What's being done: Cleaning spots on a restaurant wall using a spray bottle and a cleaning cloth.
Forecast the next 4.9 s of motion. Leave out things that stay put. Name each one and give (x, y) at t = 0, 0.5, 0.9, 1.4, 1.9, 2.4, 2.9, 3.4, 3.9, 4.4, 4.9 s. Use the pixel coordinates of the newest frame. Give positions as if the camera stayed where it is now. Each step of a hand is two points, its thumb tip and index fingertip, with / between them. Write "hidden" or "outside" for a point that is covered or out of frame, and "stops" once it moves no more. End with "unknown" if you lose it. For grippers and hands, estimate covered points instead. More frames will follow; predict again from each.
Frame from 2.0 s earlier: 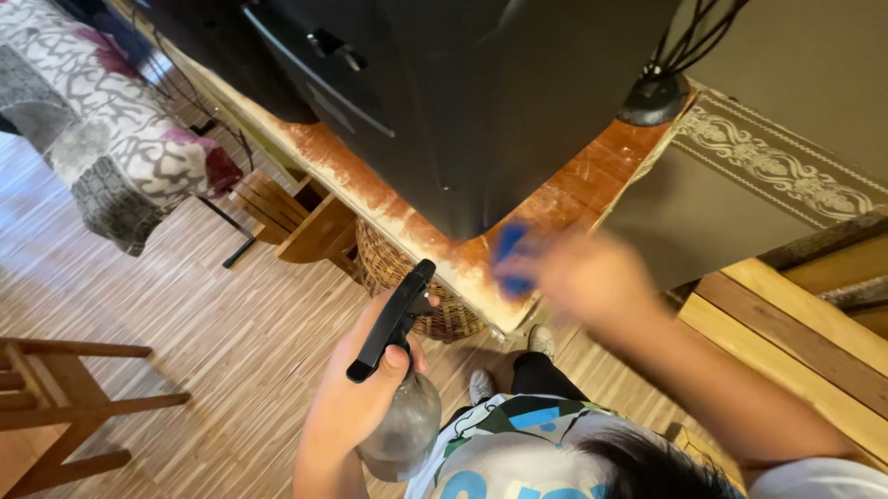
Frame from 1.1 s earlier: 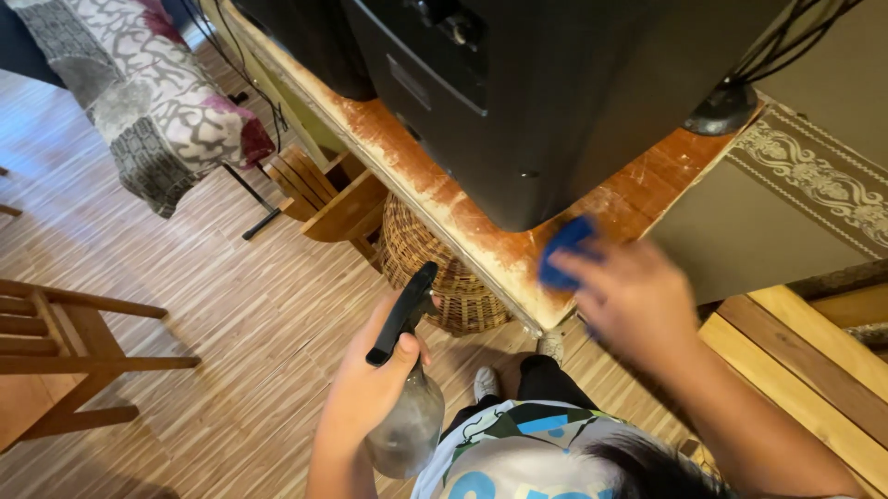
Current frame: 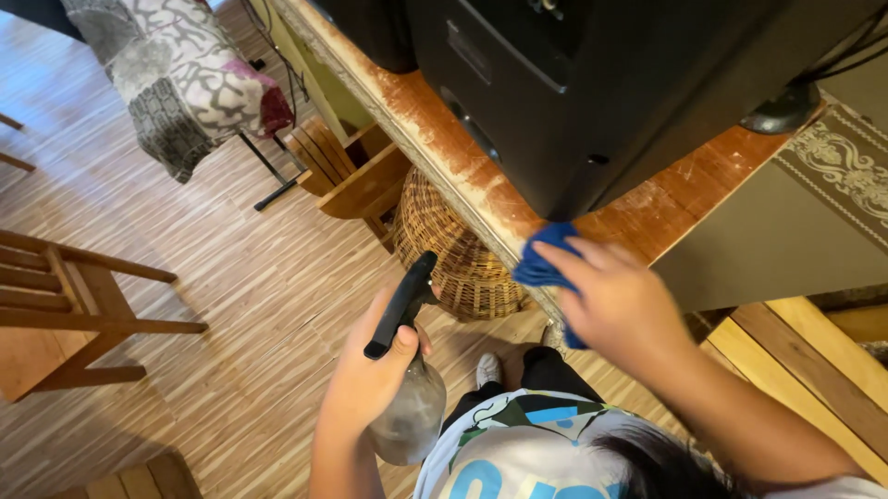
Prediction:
clear spray bottle with black trigger: (407, 360) (390, 361) (339, 375) (245, 365) (144, 280) (24, 340) (34, 486) outside outside outside outside
blue cleaning cloth: (547, 261) (466, 262) (466, 252) (358, 224) (217, 187) (70, 261) outside outside outside outside outside
left hand: (413, 331)/(428, 290) (390, 327)/(393, 277) (327, 364)/(329, 301) (232, 391)/(254, 295) (113, 283)/(170, 222) outside/(14, 312) outside outside outside outside outside
right hand: (563, 292)/(543, 246) (473, 263)/(448, 222) (467, 212)/(434, 245) (361, 189)/(336, 229) (214, 164)/(196, 203) (60, 245)/(73, 282) outside outside outside outside outside

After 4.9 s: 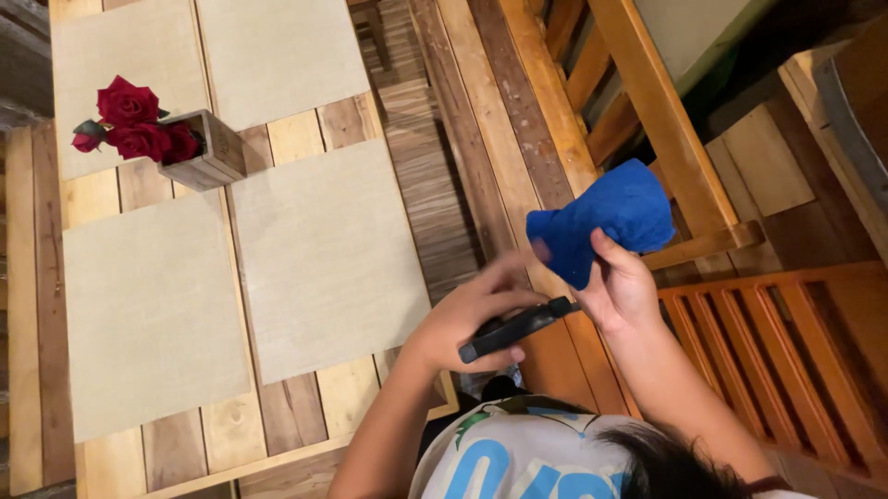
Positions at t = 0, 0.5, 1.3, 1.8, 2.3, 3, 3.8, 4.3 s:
clear spray bottle with black trigger: (509, 334) (539, 339) (565, 292) (563, 217) (529, 142) (507, 65) (516, 49) (523, 53)
blue cleaning cloth: (601, 220) (611, 211) (643, 185) (659, 143) (646, 93) (636, 11) (638, 18) (642, 17)
left hand: (522, 361)/(540, 304) (549, 364)/(569, 314) (577, 315)/(605, 271) (563, 241)/(598, 206) (526, 161)/(565, 128) (498, 76)/(537, 63) (504, 59)/(548, 51) (508, 62)/(552, 57)
right hand: (600, 231)/(578, 214) (606, 222)/(600, 207) (637, 192)/(626, 179) (650, 144)/(656, 129) (632, 95)/(640, 87) (623, 8)/(637, 7) (625, 13)/(642, 14) (631, 12)/(648, 12)

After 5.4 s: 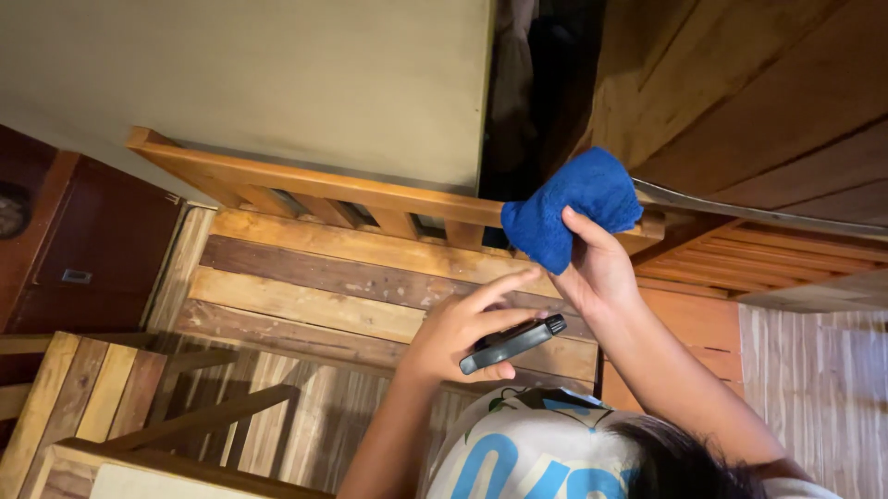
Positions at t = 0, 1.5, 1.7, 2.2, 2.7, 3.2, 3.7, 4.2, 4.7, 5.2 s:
clear spray bottle with black trigger: (508, 347) (456, 313) (420, 305) (328, 250) (311, 210) (324, 208) (382, 203) (402, 198) (337, 141) (333, 53)
blue cleaning cloth: (572, 207) (577, 224) (571, 222) (476, 191) (438, 178) (458, 170) (478, 170) (491, 178) (528, 134) (475, 112)
left hand: (518, 380)/(540, 314) (479, 322)/(457, 264) (437, 311)/(424, 252) (327, 248)/(351, 215) (293, 200)/(350, 175) (281, 161)/(363, 143) (344, 133)/(417, 137) (394, 143)/(427, 157) (334, 95)/(351, 80) (354, 42)/(346, 5)
right hand: (568, 212)/(554, 198) (608, 203)/(567, 205) (592, 204)/(562, 205) (497, 182)/(489, 177) (461, 167)/(461, 157) (488, 153)/(481, 145) (502, 140)/(493, 141) (503, 169)/(493, 168) (559, 137)/(557, 118) (499, 112)/(502, 101)

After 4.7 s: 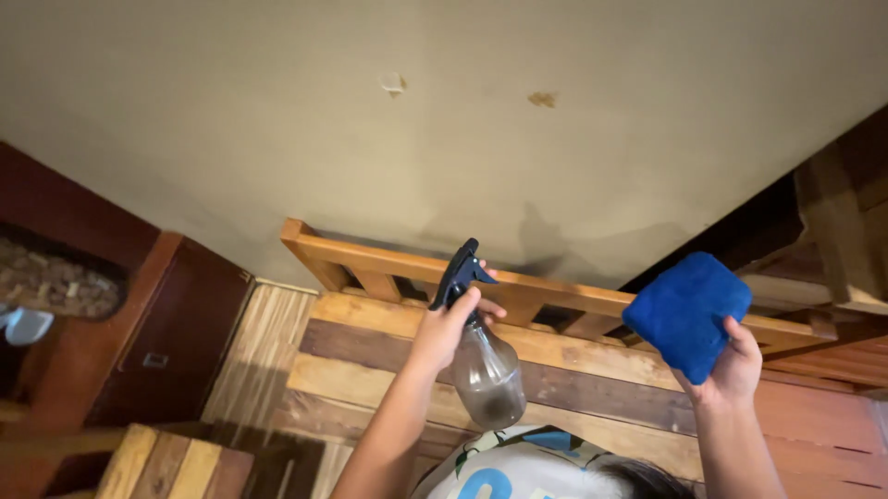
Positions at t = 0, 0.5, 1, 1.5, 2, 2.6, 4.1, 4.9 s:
clear spray bottle with black trigger: (477, 335) (502, 268) (506, 249) (419, 272) (335, 364) (323, 348) (311, 414) (319, 465)
blue cleaning cloth: (687, 313) (628, 296) (642, 301) (668, 283) (583, 92) (707, 131) (387, 400) (387, 411)
left hand: (474, 289)/(481, 264) (530, 260)/(511, 218) (534, 242)/(514, 207) (440, 259)/(429, 231) (353, 350)/(345, 328) (341, 332)/(333, 312) (319, 406)/(300, 396) (324, 452)/(304, 453)
right hand: (730, 320)/(697, 283) (664, 299)/(638, 270) (681, 306)/(657, 279) (673, 293)/(686, 261) (545, 121)/(589, 87) (651, 144)/(705, 115) (422, 366)/(406, 370) (412, 418)/(407, 411)

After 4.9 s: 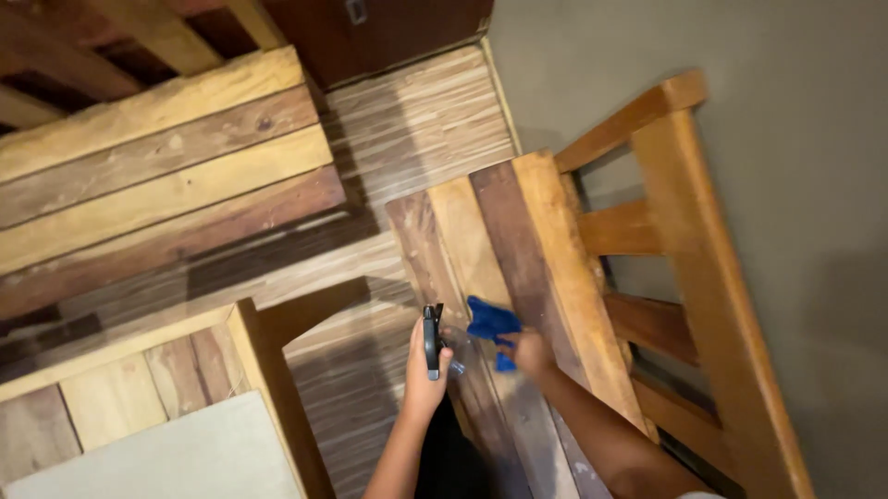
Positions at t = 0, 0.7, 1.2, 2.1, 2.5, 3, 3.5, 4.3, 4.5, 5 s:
clear spray bottle with black trigger: (437, 344) (749, 421) (745, 439) (845, 483) outside outside outside outside outside outside
blue cleaning cloth: (493, 327) outside outside outside outside hidden hidden hidden hidden hidden
left hand: (454, 347)/(431, 312) (770, 459)/(756, 351) (765, 481)/(744, 367) outside/(858, 417) outside outside outside outside outside outside
right hand: (500, 352)/(500, 339) outside outside outside outside outside unknown

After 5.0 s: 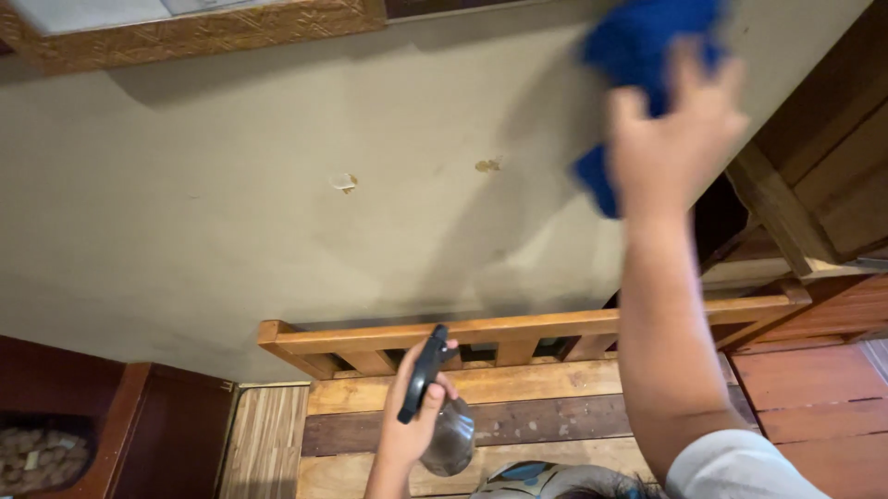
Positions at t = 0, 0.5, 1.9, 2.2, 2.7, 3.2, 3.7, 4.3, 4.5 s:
clear spray bottle with black trigger: (436, 399) (433, 402) (411, 344) (432, 314) (535, 285) (599, 265) (630, 244) (613, 213) (597, 231)
blue cleaning cloth: (647, 67) (566, 77) (580, 90) (642, 72) (618, 181) (668, 174) (701, 144) (676, 179) (677, 180)
left hand: (441, 388)/(433, 336) (442, 385)/(432, 342) (408, 359)/(415, 314) (439, 343)/(453, 300) (559, 272)/(538, 226) (625, 260)/(619, 214) (650, 238)/(637, 200) (649, 201)/(619, 177) (630, 219)/(602, 185)
right hand: (639, 105)/(692, 44) (557, 111)/(604, 53) (561, 149)/(600, 102) (619, 117)/(667, 63) (601, 201)/(688, 161) (634, 186)/(710, 155) (673, 146)/(765, 122) (647, 189)/(663, 167) (651, 185)/(653, 166)

